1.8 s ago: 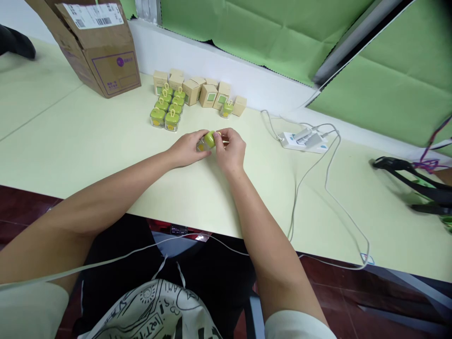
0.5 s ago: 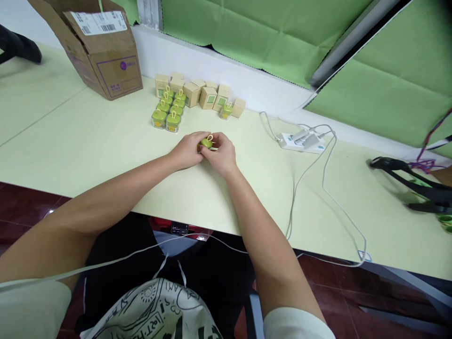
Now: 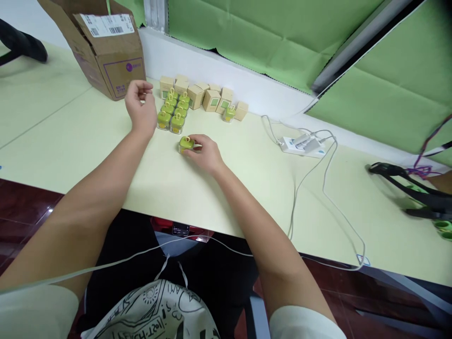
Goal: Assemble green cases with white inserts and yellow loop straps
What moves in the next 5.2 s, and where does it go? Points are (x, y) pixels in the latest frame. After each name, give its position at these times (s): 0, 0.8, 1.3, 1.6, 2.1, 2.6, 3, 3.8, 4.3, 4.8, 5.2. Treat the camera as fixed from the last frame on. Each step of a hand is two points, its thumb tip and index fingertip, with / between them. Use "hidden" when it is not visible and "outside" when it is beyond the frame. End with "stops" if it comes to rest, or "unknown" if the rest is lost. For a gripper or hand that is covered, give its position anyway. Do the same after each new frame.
assembled green-lidded case with yellow loop: (186, 144) (173, 133) stops
green case lid: (230, 112) (230, 112) (230, 112) (233, 112) (223, 129) (219, 147) (206, 147) (218, 139) (219, 136) (221, 139) (224, 139)
clear case base with yellow sticker: (228, 119) (228, 119) (228, 119) hidden hidden hidden (198, 149) (201, 147) (199, 146) hidden hidden
yellow loop strap: (232, 106) (232, 106) (232, 106) (230, 113) (227, 123) (219, 132) (211, 142) hidden hidden hidden hidden
left hand: (152, 95)/(149, 89) (147, 98)/(143, 97) (152, 98)/(148, 100) (151, 106)/(151, 102) (158, 91)/(152, 96) (211, 162)/(220, 136) (208, 158)/(214, 136) (214, 149)/(217, 132) (210, 147)/(220, 131) (209, 147)/(225, 134) (211, 146)/(224, 137)
right hand: (185, 151)/(184, 141) (171, 140)/(179, 127) (221, 125)/(227, 116) (226, 113)/(234, 108) (217, 132)/(225, 124) (210, 143)/(217, 148) (207, 144)/(207, 145) (221, 135)/(224, 139) (215, 132)/(216, 132) (213, 134)/(211, 134) (213, 133)/(212, 135)

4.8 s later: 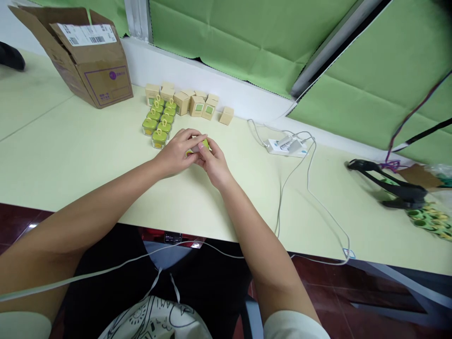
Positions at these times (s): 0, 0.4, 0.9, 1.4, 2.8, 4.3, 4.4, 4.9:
left hand: (196, 152)/(210, 139) (198, 151)/(210, 142) (199, 154)/(210, 146) (197, 154)/(208, 149) (201, 151)/(206, 137) (194, 154)/(203, 140) (192, 154)/(202, 142) (196, 150)/(200, 147)
right hand: (198, 140)/(197, 139) (198, 139)/(198, 140) (197, 142)/(198, 142) (194, 147)/(196, 144) (203, 138)/(205, 138) (213, 138)/(216, 142) (212, 136)/(215, 142) (203, 137)/(201, 141)

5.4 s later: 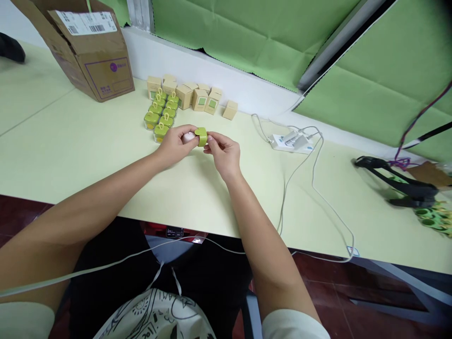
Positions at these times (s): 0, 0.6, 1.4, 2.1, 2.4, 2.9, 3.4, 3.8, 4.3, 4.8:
green case lid: (201, 137) (201, 136) (200, 139) (198, 140) (199, 140) (208, 143) (210, 146) (202, 156) (198, 159) (198, 159)
yellow loop strap: hidden hidden hidden hidden hidden (197, 145) (198, 144) (197, 146) (199, 145) (207, 142)
left hand: (197, 140)/(200, 137) (196, 141)/(199, 139) (201, 145)/(199, 142) (196, 145)/(196, 142) (197, 144)/(196, 143) (193, 143)/(192, 141) (193, 145)/(192, 142) (193, 146)/(193, 142) (199, 147)/(198, 146) (192, 152)/(194, 142)
right hand: (204, 134)/(205, 134) (204, 135)/(209, 140) (204, 138)/(205, 139) (202, 139)/(208, 142) (200, 139)/(202, 137) (202, 138)/(202, 133) (198, 151)/(208, 147) (196, 163)/(200, 156) (196, 146)/(199, 150) (205, 143)/(208, 146)

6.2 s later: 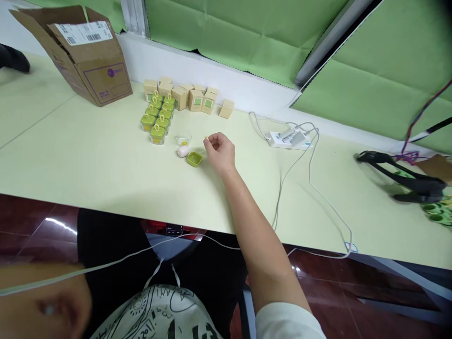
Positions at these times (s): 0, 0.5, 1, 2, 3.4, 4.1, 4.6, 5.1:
green case lid: (195, 159) (195, 159) (195, 159) (197, 144) stops
yellow loop strap: (206, 138) (206, 140) (206, 141) (206, 142) hidden (200, 155) (200, 155) (188, 141)
right hand: (206, 139)/(208, 143) (205, 141)/(207, 145) (204, 140)/(208, 145) (206, 136)/(210, 136) (199, 147)/(193, 148) (199, 149)/(192, 149) (195, 148)/(194, 146) (194, 145)/(207, 142)

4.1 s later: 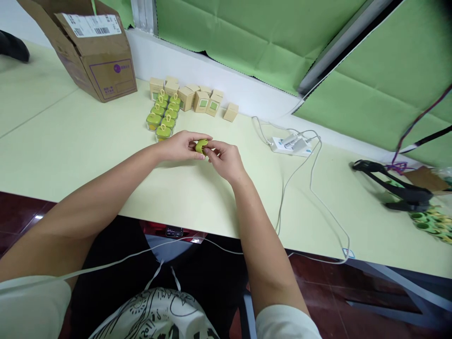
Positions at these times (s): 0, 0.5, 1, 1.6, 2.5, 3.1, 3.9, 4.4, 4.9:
green case lid: (202, 146) (203, 145) (205, 144) (208, 143) (217, 141) (216, 136) (201, 123) (201, 125) (202, 129)
yellow loop strap: (206, 157) (207, 157) (195, 142) (197, 143) hidden hidden (192, 118) stops
left hand: (206, 161)/(214, 142) (206, 161)/(216, 142) (208, 158)/(216, 141) (211, 158)/(218, 139) (216, 145)/(211, 140) (215, 133)/(207, 136) (200, 116)/(193, 120) (201, 116)/(194, 123) (204, 120)/(195, 127)
right hand: (206, 150)/(199, 151) (202, 149)/(201, 148) (201, 146)/(214, 144) (202, 143)/(205, 143) (209, 138)/(214, 138) (211, 132)/(211, 136) (204, 137)/(209, 134) (208, 134)/(210, 132) (210, 133)/(213, 132)

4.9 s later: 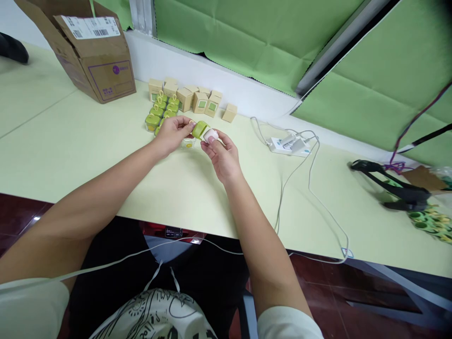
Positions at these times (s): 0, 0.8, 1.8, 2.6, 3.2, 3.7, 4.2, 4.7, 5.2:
left hand: (202, 121)/(194, 128) (200, 125)/(195, 129) (198, 130)/(195, 133) (209, 126)/(206, 133) (209, 126)/(205, 134) (208, 123)/(207, 131) (210, 126)/(207, 134) (210, 127)/(207, 134) (208, 124)/(204, 130)
right hand: (208, 134)/(211, 132) (205, 135)/(210, 133) (201, 141)/(204, 131) (202, 136)/(213, 136) (204, 135)/(207, 140) (205, 133)/(208, 129) (204, 134)/(209, 132) (204, 134)/(214, 130) (206, 135)/(210, 128)

